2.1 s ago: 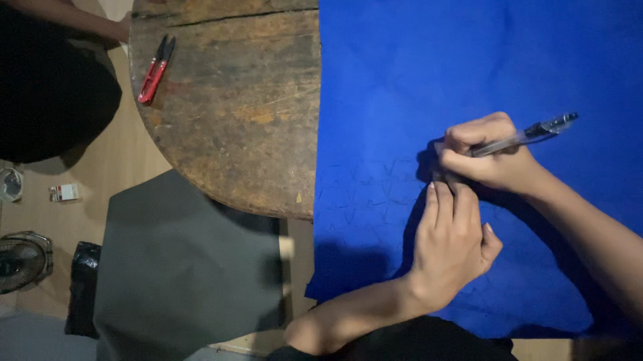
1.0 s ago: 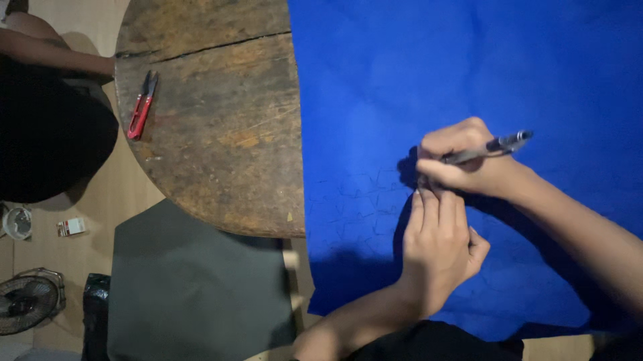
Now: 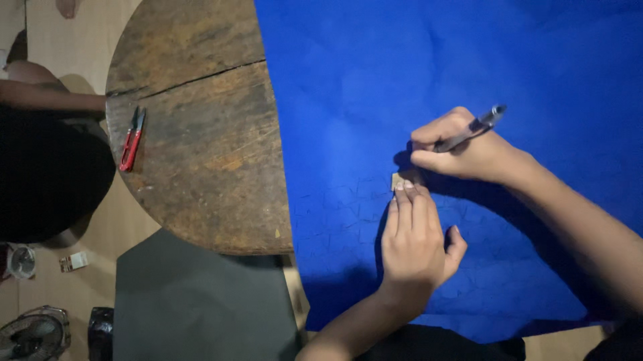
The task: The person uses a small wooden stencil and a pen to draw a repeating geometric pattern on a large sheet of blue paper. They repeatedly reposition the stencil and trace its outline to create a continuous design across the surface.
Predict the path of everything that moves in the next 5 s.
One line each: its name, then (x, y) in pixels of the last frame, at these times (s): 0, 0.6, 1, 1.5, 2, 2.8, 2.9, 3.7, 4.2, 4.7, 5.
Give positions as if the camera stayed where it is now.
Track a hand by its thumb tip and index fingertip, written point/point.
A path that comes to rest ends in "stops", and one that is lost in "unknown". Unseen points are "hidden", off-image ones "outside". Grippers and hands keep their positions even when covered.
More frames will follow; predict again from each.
clear and black pen: (464, 135) (467, 142) (468, 145) (498, 224) (493, 211) (464, 198) (451, 201) (482, 189) (474, 201) stops
left hand: (458, 231)/(421, 188) (422, 217)/(419, 181) (407, 212)/(418, 178) (391, 174)/(411, 175) (404, 180)/(412, 156) (410, 173)/(405, 161) (401, 169)/(404, 160) (409, 181)/(398, 163) (408, 183)/(396, 161) (409, 182)/(408, 157) (410, 181)/(410, 161)
right hand: (405, 155)/(442, 157) (407, 157)/(447, 162) (413, 169)/(453, 169) (437, 196)/(440, 195) (424, 198)/(444, 198) (406, 182)/(432, 198) (394, 186)/(416, 199) (422, 168)/(454, 189) (416, 187)/(442, 200) (416, 180)/(449, 196) (419, 176)/(441, 196)

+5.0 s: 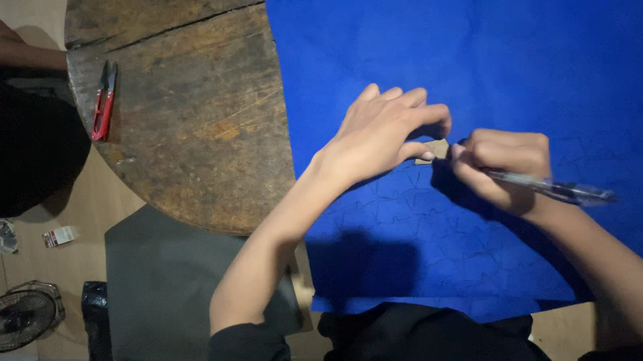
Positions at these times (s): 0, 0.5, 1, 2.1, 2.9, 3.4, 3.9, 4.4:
clear and black pen: (524, 180) (526, 181) (529, 183) (549, 170) (546, 157) (541, 155) (557, 175) (531, 178)
small wooden stencil: (432, 151) (433, 153) (433, 153) (436, 152) (437, 154) (437, 154) (459, 166) (446, 154)
left hand: (437, 157)/(439, 134) (436, 161)/(439, 139) (435, 158)/(441, 138) (433, 160)/(442, 138) (436, 155)/(438, 145) (437, 157)/(434, 153) (496, 242)/(480, 190) (472, 251)/(454, 195)
right hand: (453, 152)/(477, 176) (454, 152)/(482, 176) (457, 150)/(498, 177) (474, 139)/(512, 168) (477, 135)/(513, 160) (471, 124)/(502, 154) (477, 170)/(476, 153) (469, 165)/(458, 160)

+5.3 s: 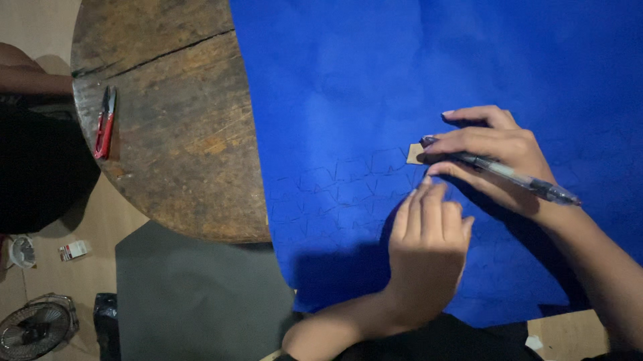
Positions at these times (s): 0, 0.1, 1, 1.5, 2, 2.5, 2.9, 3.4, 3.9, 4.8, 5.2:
clear and black pen: (501, 170) (504, 170) (505, 166) (506, 166) (523, 150) (480, 110) (475, 126) (468, 127) (475, 106) (495, 94) (493, 93)
left hand: (471, 217)/(453, 208) (461, 207)/(447, 184) (375, 199)/(379, 168) (430, 199)/(430, 160) (447, 190)/(438, 162) (423, 198)/(436, 191) (421, 196)/(438, 189) (418, 197)/(441, 190) (431, 189)/(437, 177) (404, 190)/(429, 159) (408, 189)/(430, 158)
right hand: (434, 170)/(430, 152) (440, 162)/(432, 150) (439, 158)/(433, 146) (441, 157)/(433, 145) (460, 137)/(448, 133) (402, 130)/(442, 148) (409, 135)/(445, 149) (410, 133)/(428, 151) (416, 121)/(447, 134) (436, 119)/(467, 125) (435, 118)/(471, 124)

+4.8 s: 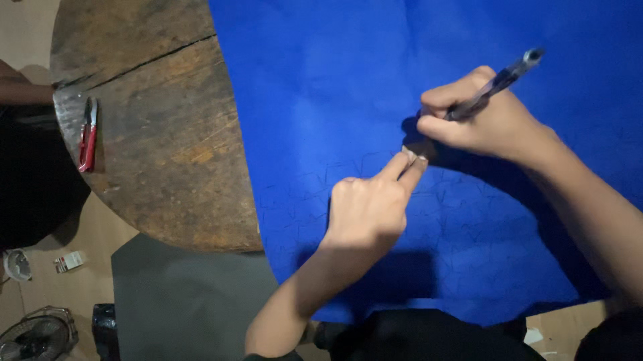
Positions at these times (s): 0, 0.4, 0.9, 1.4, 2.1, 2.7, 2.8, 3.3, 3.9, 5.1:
clear and black pen: (484, 92) (482, 92) (539, 124) (525, 149) (533, 142) (523, 145) (521, 151) (518, 151) (540, 145) (523, 166)
small wooden stencil: (418, 150) (419, 150) (417, 149) (423, 154) (430, 153) hidden hidden hidden (429, 152) (435, 153)
left hand: (397, 193)/(421, 160) (401, 192)/(422, 159) (396, 193)/(421, 156) (422, 154)/(416, 150) (417, 142)/(417, 133) (423, 126)/(421, 126) (416, 124)/(422, 125) (416, 126)/(419, 121) (401, 128)/(415, 121) (426, 144)/(426, 119)
right hand: (426, 120)/(458, 125) (425, 119)/(461, 124) (445, 118)/(465, 132) (447, 126)/(462, 147) (449, 127)/(484, 146) (438, 130)/(462, 148) (440, 134)/(469, 153) (442, 130)/(468, 150) (456, 132)/(494, 154) (448, 142)/(485, 168)

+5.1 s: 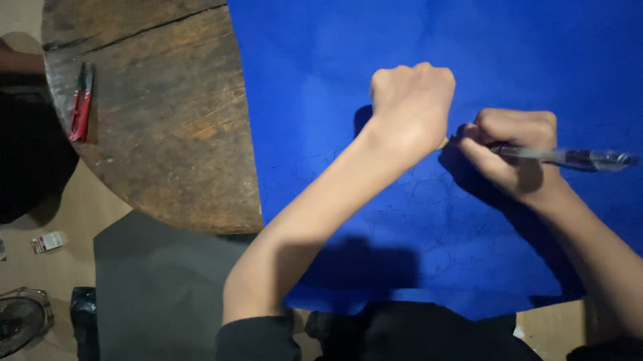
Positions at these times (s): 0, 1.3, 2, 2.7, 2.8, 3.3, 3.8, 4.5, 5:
clear and black pen: (537, 154) (519, 165) (524, 168) (527, 171) (521, 173) (503, 158) (496, 166) (568, 126) (512, 158)
small wooden stencil: (443, 142) hidden hidden (443, 140) (442, 140) (423, 141) (421, 144) (431, 139) (425, 137)
left hand: (435, 133)/(436, 107) (432, 129)/(434, 104) (434, 127)/(438, 106) (435, 134)/(434, 110) (432, 130)/(434, 107) (425, 134)/(417, 103) (416, 130)/(422, 109) (431, 132)/(421, 115) (443, 198)/(412, 106)
right hand: (462, 128)/(498, 155) (440, 141)/(462, 160) (441, 141)/(476, 163) (453, 136)/(479, 167) (445, 149)/(469, 169) (424, 140)/(447, 159) (418, 148)/(433, 164) (541, 83)/(502, 98) (459, 140)/(436, 136)

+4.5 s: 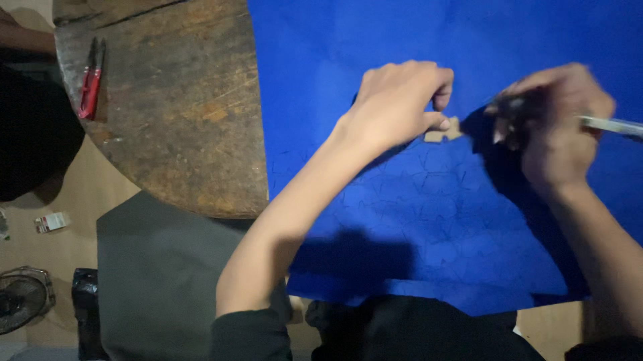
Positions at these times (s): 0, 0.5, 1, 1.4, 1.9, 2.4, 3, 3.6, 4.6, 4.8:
clear and black pen: (588, 121) (528, 153) (518, 164) (529, 150) (531, 154) (536, 152) (540, 146) (524, 98) (490, 120) (496, 107)
small wooden stencil: (444, 131) (439, 129) (432, 126) (438, 134) (440, 138) (438, 138) (440, 138) (440, 141) hidden hidden
large blue paper sheet: (456, 124) (454, 129) (428, 135) stops
left hand: (444, 125)/(435, 107) (453, 192)/(427, 96) (406, 199)/(384, 117) (463, 230)/(434, 161) (462, 234)/(433, 162) (491, 218)/(453, 158) (502, 203)/(454, 146) (526, 209)/(448, 158) (537, 217)/(462, 202) (535, 217)/(450, 162)
right hand: (564, 75)/(520, 92) (473, 133)/(451, 128) (454, 146)/(444, 144) (450, 152)/(450, 141) (451, 154)/(451, 142) (453, 154)/(454, 142) (460, 147)/(454, 136) (437, 109)/(483, 131) (422, 136)/(452, 150) (431, 118)/(449, 136)

